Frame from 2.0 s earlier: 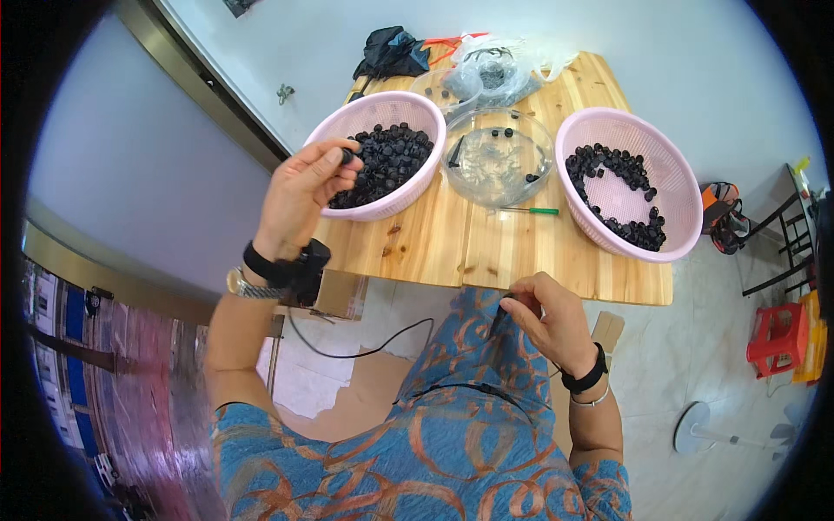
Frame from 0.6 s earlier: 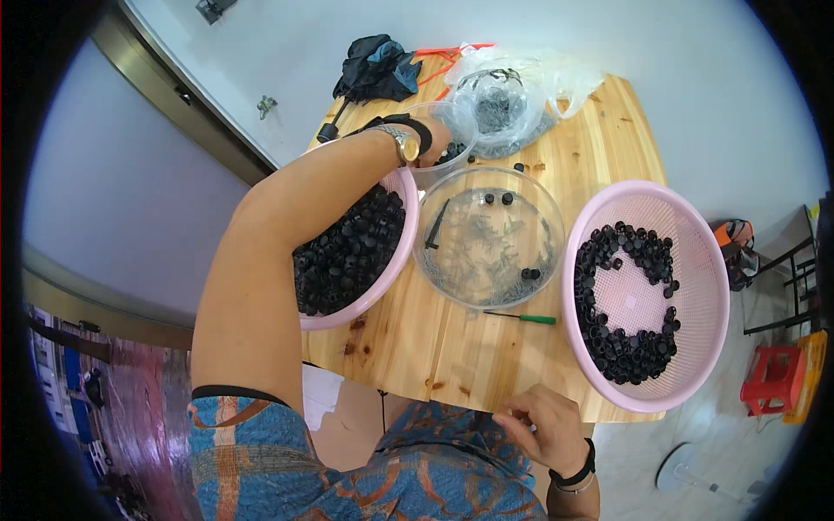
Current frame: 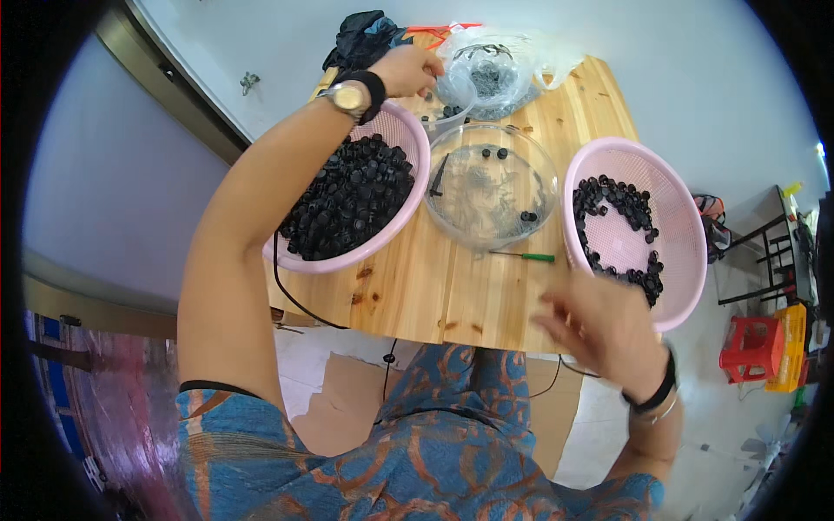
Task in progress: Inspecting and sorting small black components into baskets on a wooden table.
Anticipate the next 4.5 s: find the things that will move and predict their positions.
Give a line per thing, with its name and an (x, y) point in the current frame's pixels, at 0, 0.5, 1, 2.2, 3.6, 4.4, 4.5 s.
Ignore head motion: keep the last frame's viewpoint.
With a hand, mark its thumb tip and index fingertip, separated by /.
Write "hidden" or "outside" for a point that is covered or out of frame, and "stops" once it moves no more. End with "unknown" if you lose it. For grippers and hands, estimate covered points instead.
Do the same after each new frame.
small black plastic insert: hidden (369, 327) (402, 353) (418, 348) (441, 320) hidden hidden
left hand: (432, 82)/(435, 77) (361, 330)/(376, 306) (391, 357)/(404, 349) (405, 350)/(419, 341) (429, 330)/(444, 307) (503, 376)/(512, 365) (504, 377)/(513, 365)
right hand: (543, 319)/(558, 303) (496, 199)/(497, 192) (494, 208)/(496, 192) (477, 178)/(480, 171) (473, 337)/(465, 327) (524, 373)/(531, 364) (524, 373)/(532, 363)

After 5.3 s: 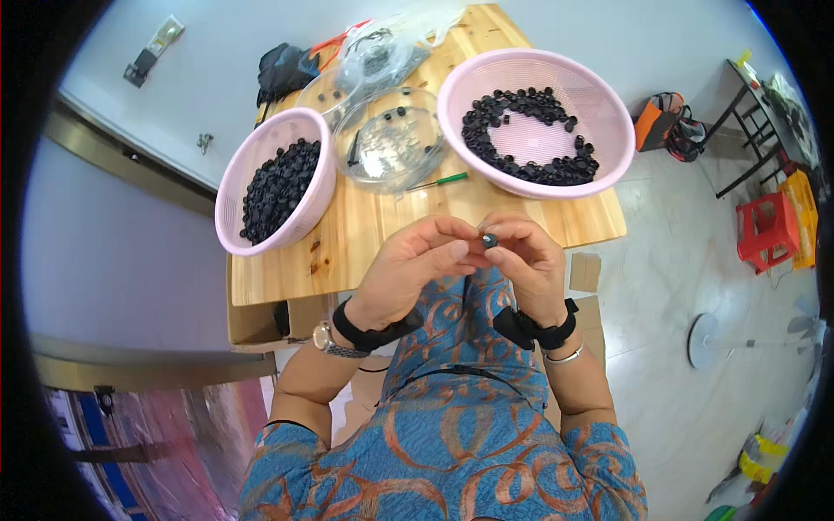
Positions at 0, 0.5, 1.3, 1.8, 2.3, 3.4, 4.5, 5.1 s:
small black plastic insert: (489, 241) (572, 238) (626, 225) (631, 233) (632, 245) (527, 267) (454, 290) (452, 277)
round black plastic cap: hidden hidden hidden hidden (542, 123) (451, 263) (432, 268) (439, 267)
left hand: (457, 242)/(469, 230) (534, 231)/(538, 206) (496, 121)/(497, 113) (506, 117)/(508, 116) (535, 130)/(543, 119) (443, 280)/(448, 250) (417, 281)/(427, 252) (426, 283)/(431, 251)
right hand: (490, 255)/(493, 230) (576, 250)/(571, 229) (628, 235)/(632, 216) (635, 243)/(634, 221) (639, 255)/(635, 229) (533, 280)/(529, 253) (461, 302)/(465, 280) (458, 290)/(461, 272)

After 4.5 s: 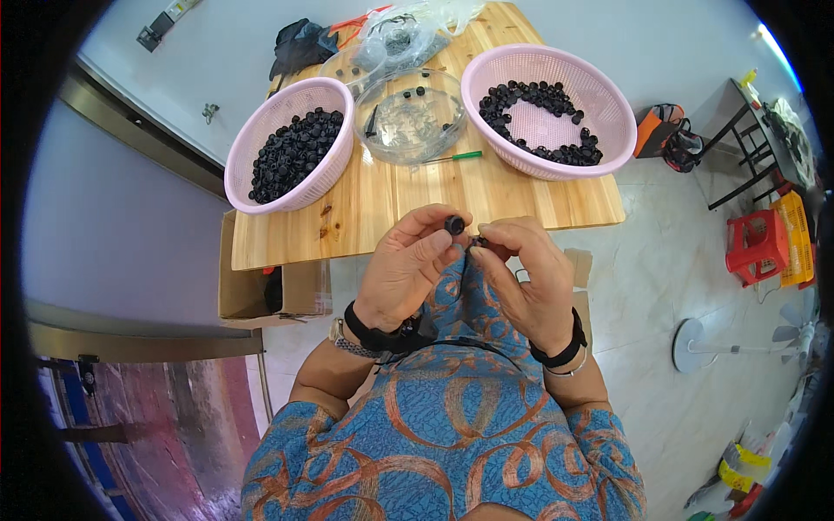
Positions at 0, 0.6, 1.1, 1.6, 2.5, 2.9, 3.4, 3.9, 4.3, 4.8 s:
small black plastic insert: (478, 242) (476, 231) (478, 238) (480, 237) (497, 242) (499, 243) (497, 248) (488, 253) (486, 267) (489, 267)
round black plastic cap: (453, 225) (461, 225) (468, 233) (467, 233) (482, 239) (484, 240) (488, 245) (483, 252) (482, 268) (486, 267)
left hand: (440, 236)/(450, 210) (447, 239)/(454, 210) (456, 247)/(462, 218) (449, 239)/(460, 222) (465, 245)/(474, 226) (469, 244)/(476, 227) (476, 256)/(483, 232) (471, 261)/(476, 240) (467, 267)/(467, 251) (470, 265)/(476, 261)
right hand: (482, 256)/(490, 232) (480, 245)/(486, 226) (482, 252)/(494, 235) (484, 253)/(492, 236) (500, 256)/(508, 237) (502, 256)/(512, 239) (502, 264)/(514, 248) (499, 268)/(510, 250) (492, 289)/(498, 256) (491, 285)/(488, 254)

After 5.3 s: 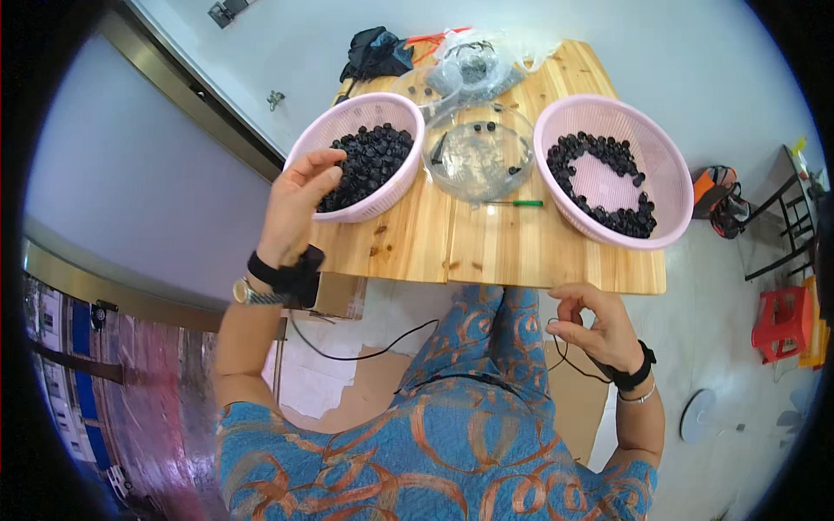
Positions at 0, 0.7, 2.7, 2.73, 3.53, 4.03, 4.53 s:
left hand: (335, 171)/(341, 156) (472, 113)/(475, 113) (440, 249)/(447, 245) (441, 249)/(449, 244) (448, 257)/(451, 251) (444, 257)/(449, 252) (453, 255)/(458, 249)
right hand: (551, 333)/(555, 297) (562, 330)/(568, 304) (471, 165)/(471, 157) (473, 167)/(472, 159) (467, 169)/(458, 162) (470, 164)/(470, 156) (461, 140)/(463, 138)

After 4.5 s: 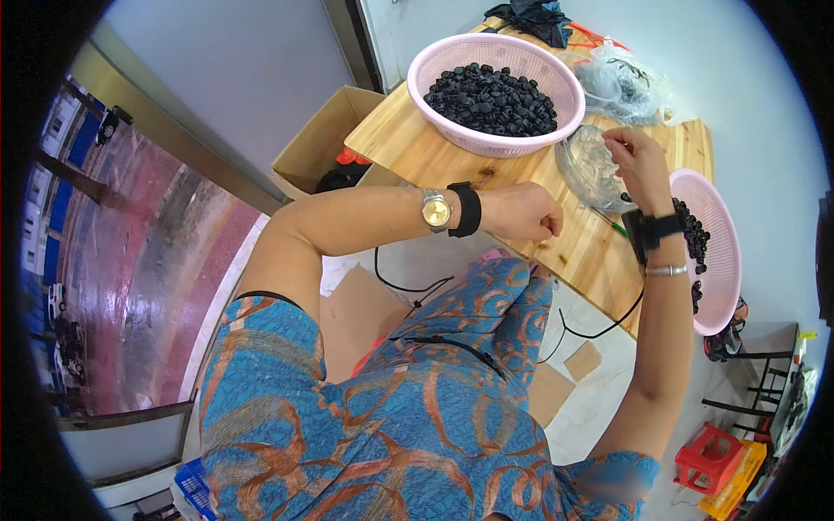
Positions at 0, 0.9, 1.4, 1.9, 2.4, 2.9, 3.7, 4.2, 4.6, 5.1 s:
small black plastic insert: hidden hidden hidden hidden hidden (579, 230) (601, 268) (593, 259) (593, 261) (591, 265)
left hand: (546, 235)/(549, 232) (557, 243)/(563, 240) (558, 242)/(563, 239) (557, 244)/(562, 240) (557, 243)/(562, 240) (572, 238)/(580, 235) (586, 262)/(595, 257) (576, 255)/(587, 247) (576, 261)/(586, 250) (575, 266)/(586, 254)
right hand: (609, 144)/(608, 142) (583, 253)/(583, 248) (579, 257)/(579, 254) (579, 258)/(579, 254) (580, 257)/(581, 253) (590, 258)/(591, 246) (612, 268)/(607, 258) (603, 274)/(605, 262) (601, 277)/(612, 266) (600, 281)/(611, 270)

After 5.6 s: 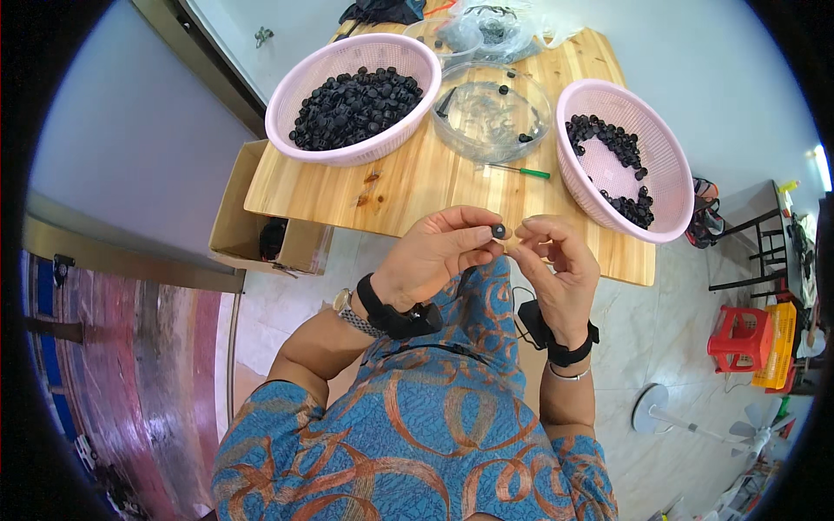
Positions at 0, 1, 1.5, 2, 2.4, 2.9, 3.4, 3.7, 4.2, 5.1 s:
small black plastic insert: (498, 231) (594, 254) (634, 286) (648, 293) (654, 288) (641, 293) (638, 296) (638, 288) (632, 280) (553, 263)
round black plastic cap: hidden hidden hidden hidden (646, 176) (562, 260) (542, 268) (533, 262) (523, 256) (537, 252)
left hand: (480, 232)/(494, 222) (577, 243)/(588, 239) (615, 157)/(615, 151) (570, 143)/(570, 141) (644, 185)/(645, 174) (553, 272)/(565, 253) (534, 275)/(547, 259) (524, 269)/(537, 251) (514, 263)/(526, 244) (526, 262)/(538, 240)
right hand: (511, 250)/(524, 227) (591, 264)/(606, 251) (629, 293)/(642, 281) (647, 303)/(652, 290) (652, 299)/(660, 281) (638, 304)/(647, 282) (636, 307)/(646, 281) (642, 300)/(649, 275) (633, 292)/(638, 267) (549, 277)/(558, 257)

